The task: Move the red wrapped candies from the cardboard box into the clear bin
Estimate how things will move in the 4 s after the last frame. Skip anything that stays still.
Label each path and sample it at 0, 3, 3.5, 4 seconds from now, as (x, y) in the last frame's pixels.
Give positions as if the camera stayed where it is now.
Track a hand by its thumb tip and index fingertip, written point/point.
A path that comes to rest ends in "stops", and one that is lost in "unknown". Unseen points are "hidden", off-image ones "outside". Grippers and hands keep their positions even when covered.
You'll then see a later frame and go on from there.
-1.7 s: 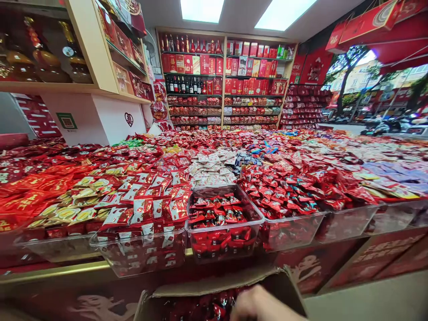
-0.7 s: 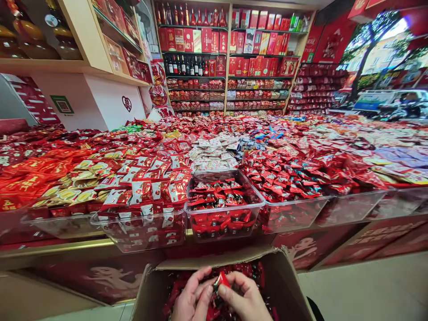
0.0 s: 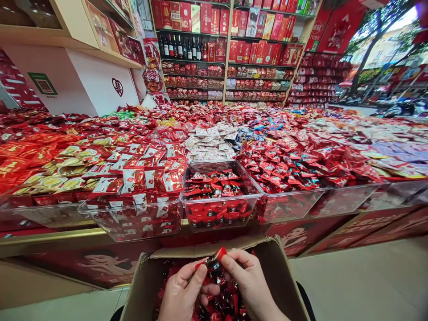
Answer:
right hand: (223, 258)/(222, 266) (215, 177)/(211, 181) (216, 165)/(209, 167) (222, 277)/(221, 289)

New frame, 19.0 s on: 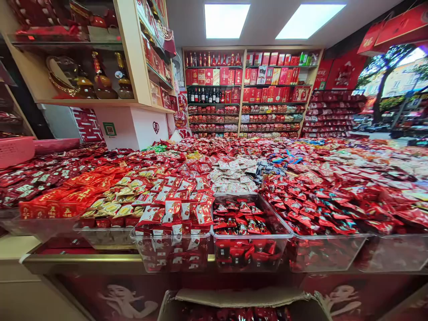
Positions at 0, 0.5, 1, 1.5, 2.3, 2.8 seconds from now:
red and black wrapped candy: hidden hidden (244, 319) (258, 316) (253, 301) (252, 305)

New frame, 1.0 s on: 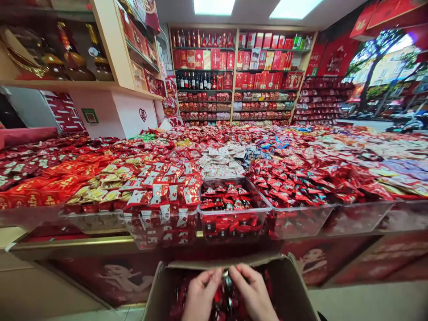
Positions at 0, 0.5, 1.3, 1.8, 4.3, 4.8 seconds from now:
red and black wrapped candy: (226, 281) (236, 275) (232, 264) (232, 267) hidden hidden
left hand: (223, 269)/(228, 272) (237, 276)/(231, 261) (229, 271)/(220, 254) (219, 277)/(218, 268) outside/(222, 320) outside
right hand: (231, 265)/(230, 280) (246, 264)/(242, 277) (241, 258)/(237, 261) (243, 264)/(240, 263) (229, 222)/(227, 218) (225, 225)/(220, 217)

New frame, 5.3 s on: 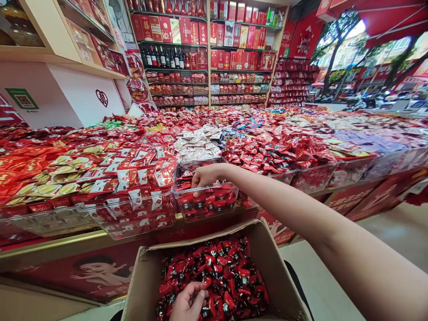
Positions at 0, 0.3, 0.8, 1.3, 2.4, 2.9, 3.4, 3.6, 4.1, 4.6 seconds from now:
left hand: (205, 290)/(207, 289) (205, 289)/(206, 288) (207, 290)/(208, 289) (206, 290)/(207, 288) (200, 187)/(200, 190) (202, 185)/(199, 189) (198, 194)/(195, 191) (199, 194)/(192, 194) stops
right hand: (195, 201)/(193, 196) (190, 202)/(188, 198) (199, 204)/(195, 199) (195, 201)/(186, 197) (198, 197)/(194, 193) (202, 200)/(198, 196) (198, 201)/(198, 198) (197, 200)/(197, 198) (208, 202)/(204, 197) (208, 202)/(204, 196)

